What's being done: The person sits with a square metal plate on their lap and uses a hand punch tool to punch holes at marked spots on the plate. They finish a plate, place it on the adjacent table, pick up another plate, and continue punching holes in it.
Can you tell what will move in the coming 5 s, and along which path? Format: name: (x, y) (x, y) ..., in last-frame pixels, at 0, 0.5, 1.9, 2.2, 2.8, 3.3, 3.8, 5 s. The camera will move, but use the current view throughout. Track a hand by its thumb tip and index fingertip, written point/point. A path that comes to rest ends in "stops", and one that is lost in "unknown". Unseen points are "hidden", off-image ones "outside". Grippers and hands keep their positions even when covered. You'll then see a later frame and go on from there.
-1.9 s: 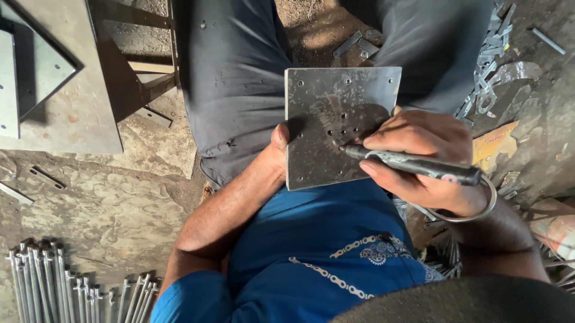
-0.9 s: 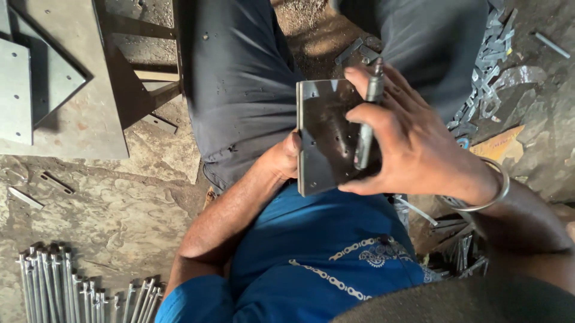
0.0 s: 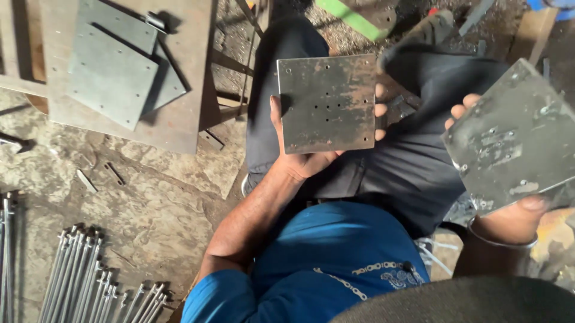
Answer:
square metal template plate with centre holes: (512, 139) (502, 138) (488, 131) (493, 125) (463, 117) (464, 117) (416, 107) (408, 135)
square metal plate with rusty patch: (327, 104) (325, 111) outside outside stops
square grey metal plate: (112, 77) (112, 77) (112, 77) (112, 77) (110, 69) (107, 63) (106, 66) (347, 102)
left hand: (265, 97)/(355, 74) (261, 77)/(353, 91) outside outside (159, 104)/(79, 42) (154, 95)/(73, 39) (156, 92)/(73, 45) (288, 98)/(365, 105)
right hand: (524, 203)/(503, 94) (504, 202)/(485, 99) (493, 177)/(477, 86) (493, 166)/(469, 78) (473, 159)/(459, 73) (475, 156)/(459, 76) (431, 167)/(420, 92) (387, 193)/(452, 120)

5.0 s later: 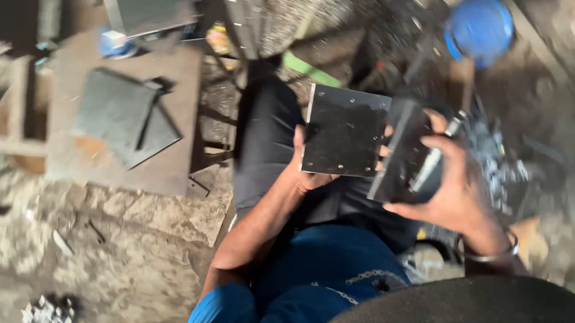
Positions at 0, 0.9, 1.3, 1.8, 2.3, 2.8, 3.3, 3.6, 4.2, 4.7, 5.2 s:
black and silver marker-like pen tool: (438, 153) (462, 153) (384, 140) (384, 148) (390, 152) (386, 153) (379, 156) (375, 157) (364, 156) (384, 155) (393, 159)
square metal template plate with centre holes: (400, 153) (444, 147) (360, 150) (359, 161) (362, 167) (356, 169) (354, 171) (351, 170) (352, 172) stops
square grey metal plate: (346, 132) (320, 122) (326, 152) (339, 161) (349, 165) (342, 167) (342, 167) (342, 166) (342, 166) hidden hidden
left hand: (297, 133)/(360, 136) (301, 122)/(305, 113) (323, 123)/(345, 138) (344, 136)/(361, 150) (346, 170)/(371, 145) (345, 174)/(370, 150) (323, 179)/(368, 163) (324, 178)/(368, 167) (337, 176)/(375, 160) (322, 176)/(370, 165) (313, 177)/(361, 173)
right hand: (390, 205)/(432, 137) (418, 202)/(461, 132) (366, 194)/(374, 133) (361, 197)/(372, 141) (364, 207)/(379, 147) (363, 210)/(372, 147) (356, 205)/(365, 147) (355, 209)/(365, 146) (340, 200)/(352, 146) (364, 222)/(374, 144) (368, 210)/(381, 149)

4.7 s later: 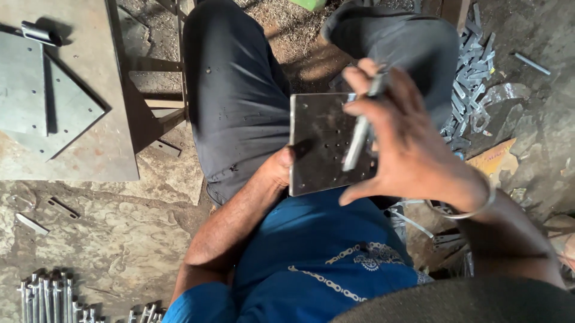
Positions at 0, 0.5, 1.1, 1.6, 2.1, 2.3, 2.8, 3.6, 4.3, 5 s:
black and silver marker-like pen tool: (364, 121) (374, 123) (459, 141) (384, 135) (383, 132) (397, 141) (380, 145) (377, 142) (403, 136) (391, 142)
square metal template plate with centre holes: (331, 144) (328, 141) (322, 134) (323, 135) (327, 134) (327, 133) (329, 130) (331, 129) (330, 133) (324, 133)
left hand: (288, 152)/(346, 124) (278, 149)/(336, 131) (257, 150)/(349, 111) (262, 147)/(330, 122) (272, 145)/(327, 129) (274, 143)/(326, 131) (278, 142)/(332, 132) (280, 141)/(334, 135) (278, 143)/(335, 130) (267, 141)/(324, 129)
right hand: (342, 203)/(350, 109) (346, 184)/(359, 113) (410, 155)/(405, 126) (350, 137)/(353, 122) (345, 135)/(358, 124) (356, 142)/(362, 130) (340, 144)/(351, 132) (338, 143)/(348, 129) (349, 141)/(363, 131) (353, 139)/(362, 130)

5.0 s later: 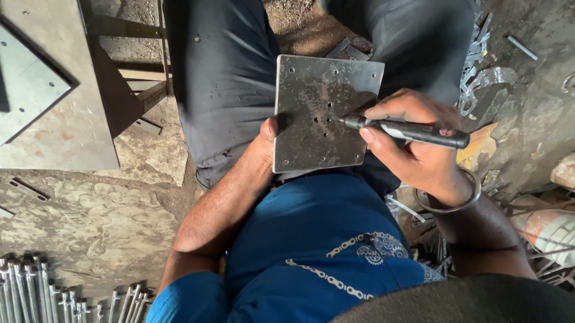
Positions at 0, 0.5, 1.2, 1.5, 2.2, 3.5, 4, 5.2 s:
black and silver marker-like pen tool: (406, 130) (416, 129) (374, 152) (421, 141) (362, 103) hidden hidden hidden
square metal template plate with centre holes: (326, 115) (328, 112) (326, 110) (326, 114) (327, 119) (458, 92) (456, 95) (449, 92)
square grey metal plate: hidden hidden hidden hidden (298, 119) (312, 122) (298, 108) outside
left hand: (265, 123)/(326, 111) (272, 121)/(325, 113) (273, 122)/(342, 111) (269, 124)/(337, 108) (290, 129)/(343, 106) (280, 52)/(350, 114) (280, 45)/(330, 119) outside
right hand: (364, 125)/(375, 115) (362, 130)/(379, 116) (332, 143)/(351, 130) (366, 147)/(378, 125) (329, 167)/(354, 96) (463, 159)/(435, 58) (466, 156)/(435, 63) (464, 149)/(434, 49)

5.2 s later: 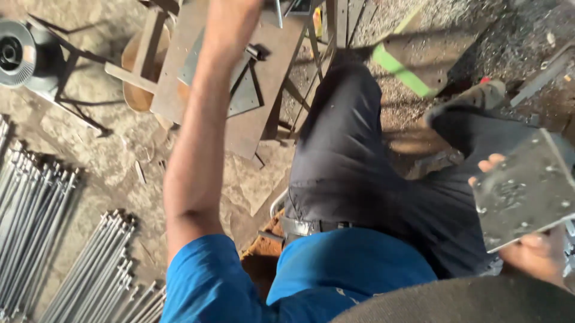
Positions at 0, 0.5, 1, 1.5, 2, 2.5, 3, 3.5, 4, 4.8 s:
black and silver marker-like pen tool: hidden hidden hidden hidden hidden (542, 192) (525, 177) (441, 161) (442, 171) (443, 172)
square metal template plate with centre holes: (524, 190) (516, 195) (517, 186) (503, 178) (499, 164) (495, 185) (479, 174) (415, 165) (405, 180) (409, 181)
square grey metal plate: (274, 9) outside outside outside hidden hidden hidden hidden hidden hidden
square grey metal plate: (220, 70) (220, 70) (220, 70) (215, 60) (245, 91) (400, 153) (391, 141) (394, 147) (392, 173) (392, 175)
left hand: outside/(250, 9) outside (201, 4)/outside (237, 83)/(192, 35) (182, 92)/(227, 72) (343, 139)/(437, 145) (372, 132)/(380, 126) (396, 148)/(411, 157) (384, 163)/(415, 160) (386, 184)/(427, 156)
right hand: (530, 237)/(517, 157) (514, 237)/(515, 160) (518, 229)/(511, 155) (502, 220)/(500, 151) (484, 212)/(519, 141) (451, 237)/(542, 181) (440, 228)/(519, 167) (401, 205)/(436, 147) (399, 216)/(435, 160) (396, 220)/(432, 162)

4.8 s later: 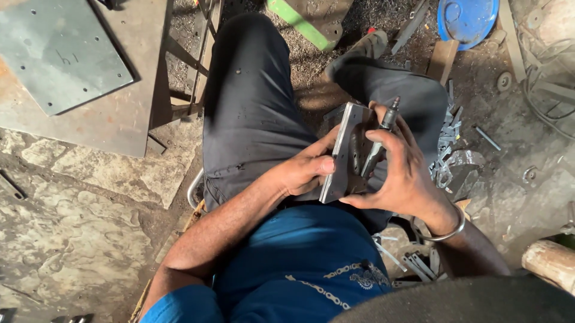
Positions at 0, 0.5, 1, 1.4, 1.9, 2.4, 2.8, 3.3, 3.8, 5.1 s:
black and silver marker-like pen tool: (380, 139) (377, 137) (368, 141) (377, 141) (376, 143) (420, 166) (407, 170) (392, 170) (400, 167) (398, 173)
square metal template plate with centre holes: (349, 153) (347, 155) (336, 156) (327, 156) (331, 154) (330, 153) (330, 157) (330, 161) (333, 158) (331, 154)
square grey metal plate: (334, 153) (335, 154) (309, 153) (284, 149) hidden hidden hidden hidden hidden hidden
left hand: (330, 164)/(357, 123) (332, 168)/(359, 121) (311, 165)/(353, 143) (278, 161)/(327, 159) (286, 159)/(334, 158) (289, 157)/(339, 154) (280, 155)/(348, 148) (286, 163)/(336, 162) (286, 162)/(346, 163) (282, 156)/(348, 157)
right hand: (342, 194)/(371, 132) (343, 196)/(367, 131) (335, 198)/(364, 132) (344, 204)/(375, 130) (340, 195)/(368, 134) (383, 183)/(406, 141) (377, 169)/(377, 153) (359, 164)/(366, 149) (364, 167)/(369, 154) (363, 166)/(370, 159)

